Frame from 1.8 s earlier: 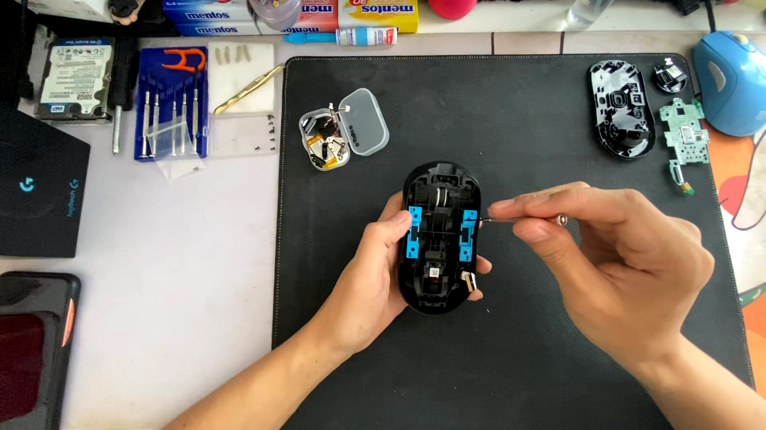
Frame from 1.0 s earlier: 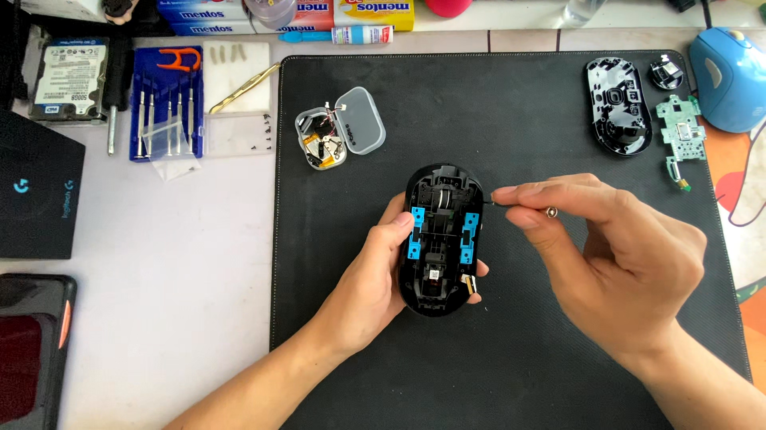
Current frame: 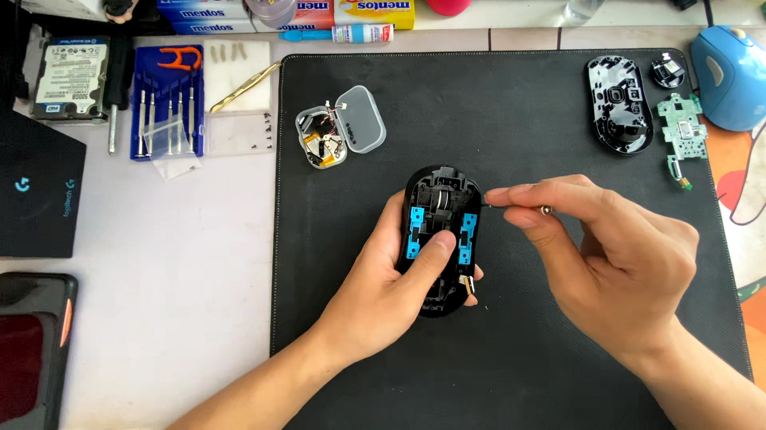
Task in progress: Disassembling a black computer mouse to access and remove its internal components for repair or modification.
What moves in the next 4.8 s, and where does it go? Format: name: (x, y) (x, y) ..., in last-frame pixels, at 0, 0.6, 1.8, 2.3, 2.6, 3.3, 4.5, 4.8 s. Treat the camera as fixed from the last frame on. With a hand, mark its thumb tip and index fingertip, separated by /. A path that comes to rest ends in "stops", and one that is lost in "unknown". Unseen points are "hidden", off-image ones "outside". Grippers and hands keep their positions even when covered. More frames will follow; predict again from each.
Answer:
black mouse shell with blue inserts: (440, 240) (446, 245) (444, 246) (442, 244) (444, 244) (446, 245) (380, 195) (142, 99)
small silver precision screwdriver: (515, 208) (509, 213) (506, 206) (508, 205) (509, 204) (511, 202) (525, 209) (539, 196)
left hand: (449, 235)/(450, 204) (453, 243)/(453, 204) (468, 244)/(455, 205) (469, 242)/(455, 205) (471, 245)/(455, 211) (470, 244)/(456, 207) (458, 242)/(398, 182) (249, 116)/(94, 63)
right hand: (524, 193)/(524, 202) (516, 204)/(507, 202) (513, 194)/(518, 178) (539, 192)/(506, 171) (512, 195)/(503, 177) (521, 185)/(513, 166) (525, 209)/(544, 151) (545, 195)/(566, 144)

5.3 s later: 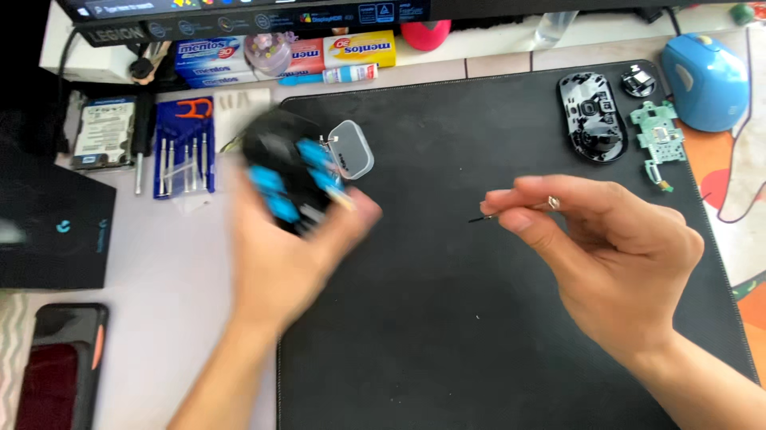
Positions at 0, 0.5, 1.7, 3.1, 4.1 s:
black mouse shell with blue inserts: (293, 174) (451, 286) (448, 290) (418, 295) (410, 293)
small silver precision screwdriver: (513, 211) (494, 239) (467, 250) (435, 251) (430, 241)
left hand: (366, 200)/(308, 159) (452, 275)/(456, 227) (455, 275)/(460, 235) (429, 274)/(421, 233) (429, 282)/(420, 242)
right hand: (510, 207)/(523, 189) (487, 236)/(496, 225) (460, 242)/(457, 248) (435, 259)/(433, 240) (463, 228)/(431, 208)

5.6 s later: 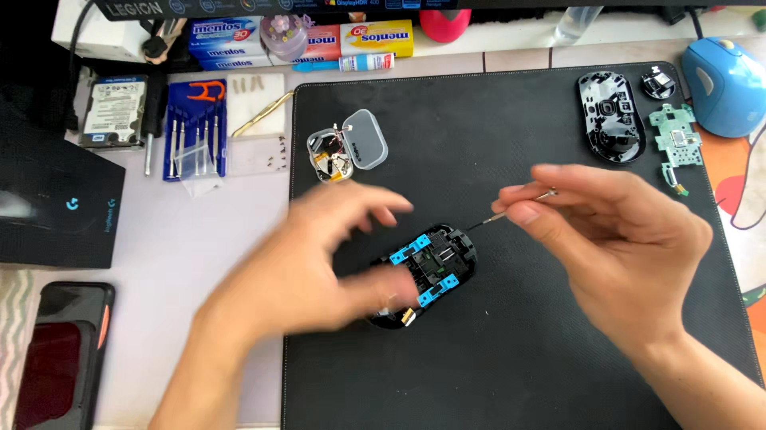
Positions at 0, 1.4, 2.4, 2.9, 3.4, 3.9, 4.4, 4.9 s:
black mouse shell with blue inserts: (419, 275) (451, 260) (450, 256) stops
small silver precision screwdriver: (511, 210) (488, 226) hidden hidden (466, 219) (480, 205) (485, 200) (497, 209)
left hand: (410, 291)/(409, 213) (460, 302)/(460, 216) (461, 301)/(454, 195) (463, 298)/(448, 189) (465, 298)/(447, 195) (465, 295)/(455, 200) (467, 294)/(460, 208) (450, 246)/(453, 238)
right hand: (517, 209)/(536, 178) (484, 219)/(493, 217) (478, 215)/(462, 212) (459, 217)/(458, 186) (476, 203)/(461, 176) (472, 202)/(470, 169) (498, 192)/(490, 153) (501, 214)/(500, 165)

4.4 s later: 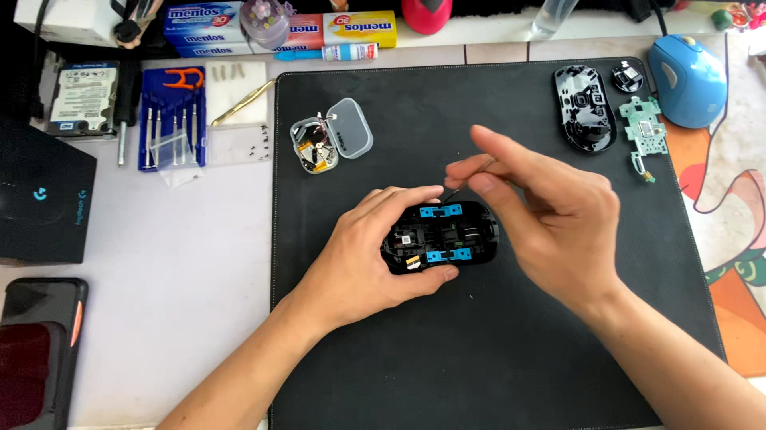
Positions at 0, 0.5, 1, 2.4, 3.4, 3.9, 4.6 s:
black mouse shell with blue inserts: (439, 236) (438, 235) (437, 237) (414, 212) (412, 211) (412, 212) (420, 214)
small silver precision screwdriver: (468, 180) (479, 188) (501, 172) (459, 227) (455, 228) (449, 235) hidden
left hand: (451, 275)/(444, 191) (434, 226)/(437, 218) (218, 123)/(217, 127) (426, 245)/(413, 171) (427, 247)/(409, 168) (428, 250)/(408, 169) (440, 252)/(409, 163)
right hand: (480, 173)/(472, 134) (484, 193)/(482, 145) (509, 170)/(516, 118) (456, 229)/(463, 220) (453, 223)/(457, 222) (449, 237)/(452, 234) (461, 218)/(442, 224)

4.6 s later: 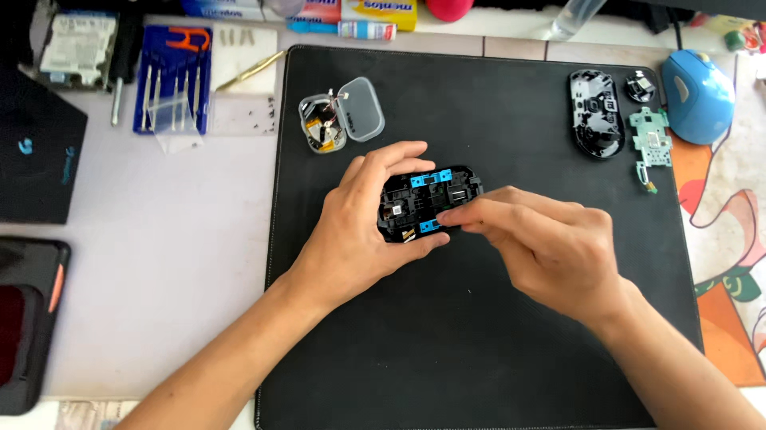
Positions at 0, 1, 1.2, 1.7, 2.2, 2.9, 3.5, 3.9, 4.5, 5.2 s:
small silver precision screwdriver: hidden hidden hidden (477, 216) (479, 208) (483, 197) (511, 177) (513, 174) (521, 175) (558, 183)
left hand: (445, 245)/(424, 150) (450, 237)/(420, 142) (449, 236)/(417, 140) (458, 234)/(419, 141) (450, 228)/(415, 135) (450, 228)/(416, 134) (450, 229)/(435, 157) (450, 205)/(447, 190) (234, 72)/(229, 66) (339, 132)/(335, 107)
right hand: (474, 212)/(454, 216) (469, 216)/(456, 192) (476, 213)/(452, 201) (468, 218)/(466, 184) (469, 212)/(458, 198) (472, 198)/(494, 187) (529, 176)/(529, 154) (538, 171)/(540, 153) (549, 176)/(558, 159) (581, 156)/(585, 140)

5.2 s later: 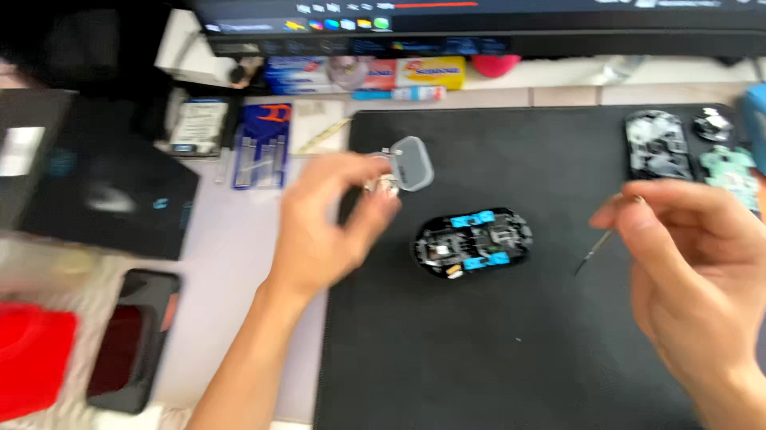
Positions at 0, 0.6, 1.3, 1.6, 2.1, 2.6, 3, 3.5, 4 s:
black mouse shell with blue inserts: (473, 242) (474, 254) (475, 255) (476, 253) (477, 254) (476, 254) (491, 261) stops
small silver precision screwdriver: (607, 235) (618, 227) (619, 223) (616, 224) (615, 225) (610, 225) (572, 241) (529, 262) (513, 271)
left hand: (388, 193)/(386, 173) (460, 294)/(465, 198) (457, 295)/(462, 197) (462, 298)/(465, 199) (458, 296)/(463, 199) (458, 294)/(465, 201) (474, 304)/(476, 211) (480, 303)/(470, 282) (480, 305)/(468, 284)
right hand: (631, 209)/(633, 193) (630, 195)/(622, 183) (627, 189)/(619, 178) (622, 190)/(614, 179) (620, 191)/(612, 179) (621, 189)/(612, 179) (568, 227)/(584, 187) (515, 263)/(528, 261) (506, 267)/(515, 262)

